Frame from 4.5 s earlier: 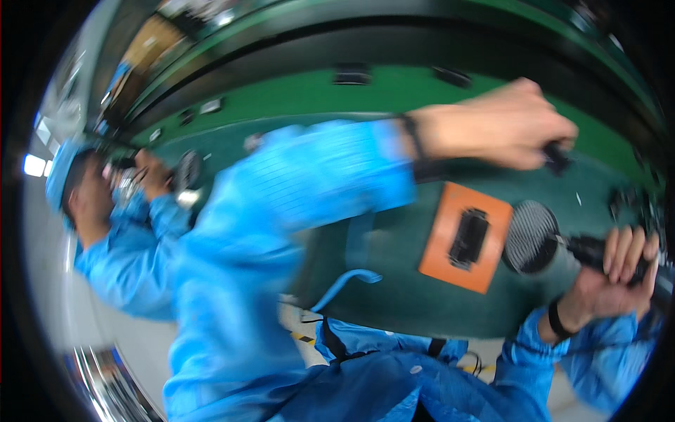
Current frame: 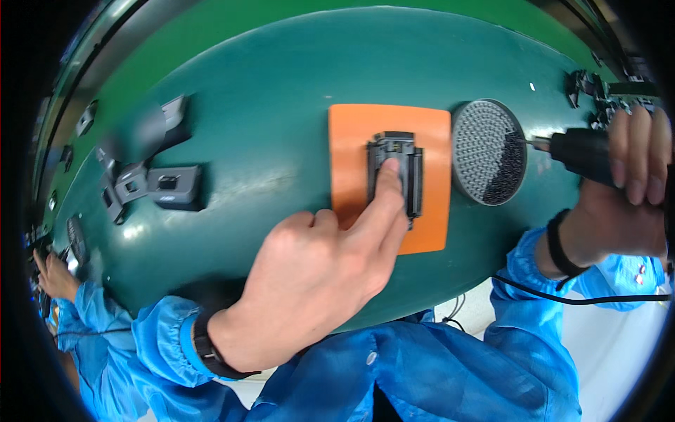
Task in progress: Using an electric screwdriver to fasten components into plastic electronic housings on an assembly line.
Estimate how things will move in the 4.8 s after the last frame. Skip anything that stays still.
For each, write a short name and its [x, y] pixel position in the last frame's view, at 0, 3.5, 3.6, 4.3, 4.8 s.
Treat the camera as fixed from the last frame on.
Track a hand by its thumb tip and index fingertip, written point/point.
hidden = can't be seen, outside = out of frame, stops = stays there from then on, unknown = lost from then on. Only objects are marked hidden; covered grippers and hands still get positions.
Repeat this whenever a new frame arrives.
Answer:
black electric screwdriver: [601, 155] hidden hidden [541, 136] [545, 137]
left hand: [356, 260]/[376, 199] [361, 252]/[380, 213] stops

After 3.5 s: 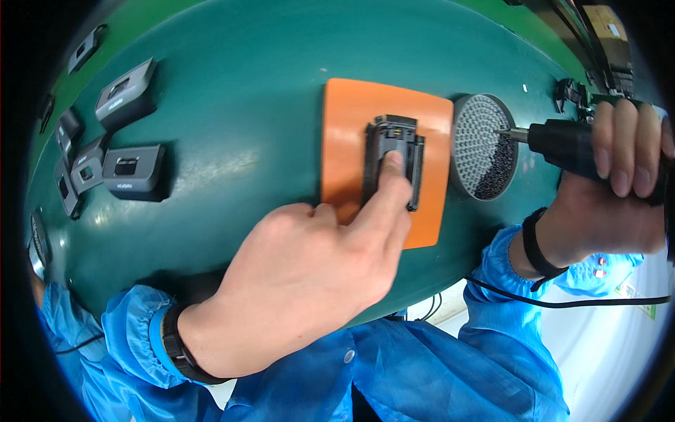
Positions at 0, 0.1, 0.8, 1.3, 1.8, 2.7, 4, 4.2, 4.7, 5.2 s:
black electric screwdriver: hidden hidden [547, 132] [553, 134] hidden hidden [558, 161] [561, 177] [566, 221] [512, 227]
dark gray plastic housing: [394, 164] [393, 164] [392, 164] [396, 163] [399, 155] [403, 160] [396, 179] [399, 179] [419, 178] [412, 173]
left hand: [347, 245]/[370, 202] [348, 252]/[370, 203] [343, 253]/[367, 199] [348, 243]/[368, 198] [342, 232]/[362, 203] [348, 234]/[370, 201] [337, 272]/[381, 194] [334, 273]/[382, 198] [334, 255]/[379, 201] [372, 263]/[416, 199]

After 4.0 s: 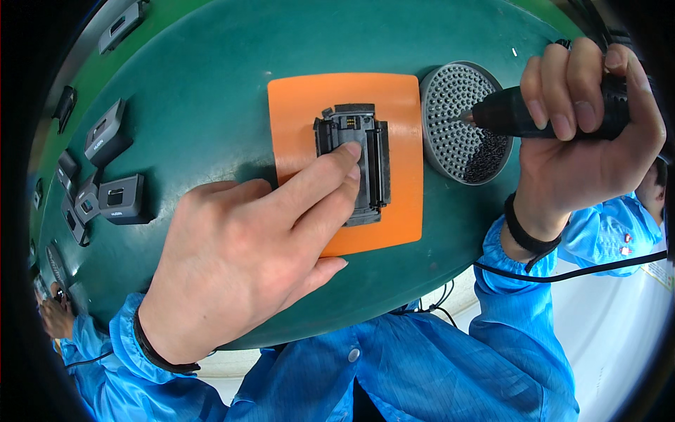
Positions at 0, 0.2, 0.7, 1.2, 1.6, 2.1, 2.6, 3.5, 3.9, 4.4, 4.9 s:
black electric screwdriver: [543, 112] [550, 132] [563, 192] [465, 210] [455, 239] [615, 161] [552, 120] [569, 182] [478, 179] [454, 186] [445, 229]
dark gray plastic housing: [354, 167] [355, 167] [367, 166] [355, 155] [349, 154] [363, 162] [354, 164] [371, 169] [362, 180] [362, 186] [366, 177]
left hand: [308, 271]/[335, 186] [304, 272]/[334, 191] [305, 254]/[332, 194] [334, 260]/[355, 187] [336, 253]/[350, 184] [308, 256]/[328, 194] [299, 267]/[328, 188] [333, 246]/[347, 181] [343, 229]/[363, 164] [348, 227]/[368, 164] [348, 216]/[365, 155]

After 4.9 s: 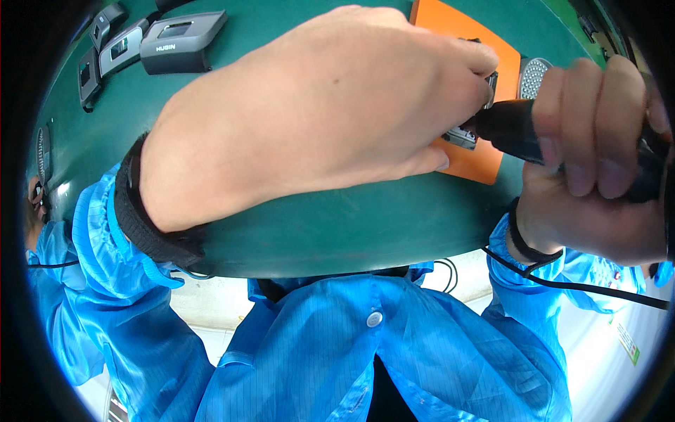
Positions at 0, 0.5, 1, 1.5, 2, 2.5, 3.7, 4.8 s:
black electric screwdriver: [554, 140] [646, 194] [639, 177] [637, 174] [642, 197] [626, 178] [612, 135] [605, 112]
dark gray plastic housing: [477, 100] [596, 160] hidden hidden outside outside hidden hidden
dark gray plastic housing: hidden outside outside outside outside [509, 128] [462, 109] [491, 106]
left hand: [419, 144]/[452, 96] [467, 151]/[478, 143] outside outside outside [438, 117]/[455, 107] [389, 199]/[440, 121] [424, 165]/[439, 146]

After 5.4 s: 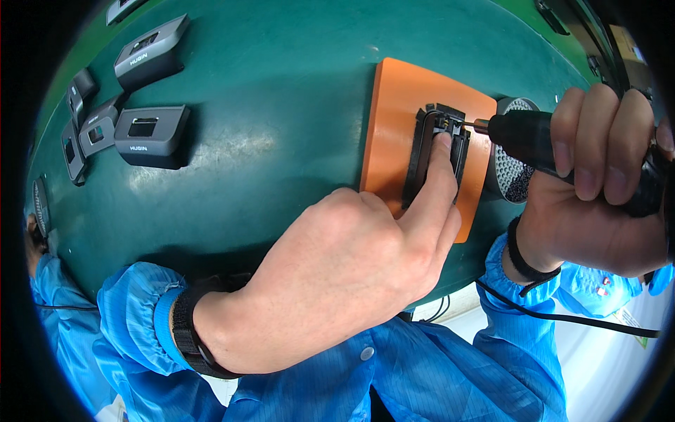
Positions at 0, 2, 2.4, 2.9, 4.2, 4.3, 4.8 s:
black electric screwdriver: [564, 148] [576, 121] [576, 114] [566, 127] [620, 139] [601, 129] [584, 120]
dark gray plastic housing: [440, 155] [414, 160] [418, 155] [435, 149] [431, 151] [424, 154] [420, 156]
left hand: [378, 219]/[389, 205] [357, 245]/[382, 188] [361, 241]/[384, 188] [374, 219]/[390, 198] [372, 231]/[394, 190] [362, 244]/[390, 187] [356, 247]/[388, 187]
right hand: [662, 163]/[636, 140] [645, 113]/[627, 96] [643, 102]/[621, 93] unknown

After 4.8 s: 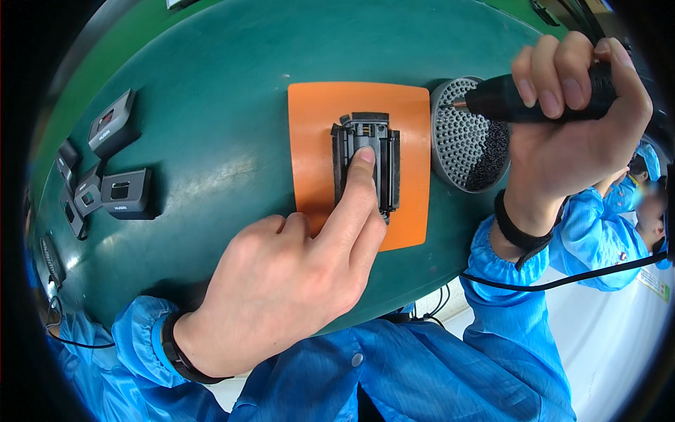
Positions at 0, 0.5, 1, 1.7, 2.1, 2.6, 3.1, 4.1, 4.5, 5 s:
black electric screwdriver: [538, 96] [545, 105] [528, 242] [501, 247] [509, 241] [557, 229] [556, 225] [548, 229] [521, 240] [514, 259]
dark gray plastic housing: [366, 168] [377, 173] [402, 179] [401, 168] [399, 163] [409, 163] [407, 160] [406, 159] [402, 158] [400, 162]
left hand: [324, 261]/[339, 204] [318, 270]/[344, 202] [343, 259]/[380, 205] [345, 247]/[373, 204] [365, 245]/[382, 202] [370, 222]/[371, 209] [388, 228]/[371, 206] [374, 231]/[366, 201] [370, 242]/[371, 214] [385, 240]/[382, 216]
right hand: [624, 72]/[594, 49] [636, 74]/[608, 82] unknown

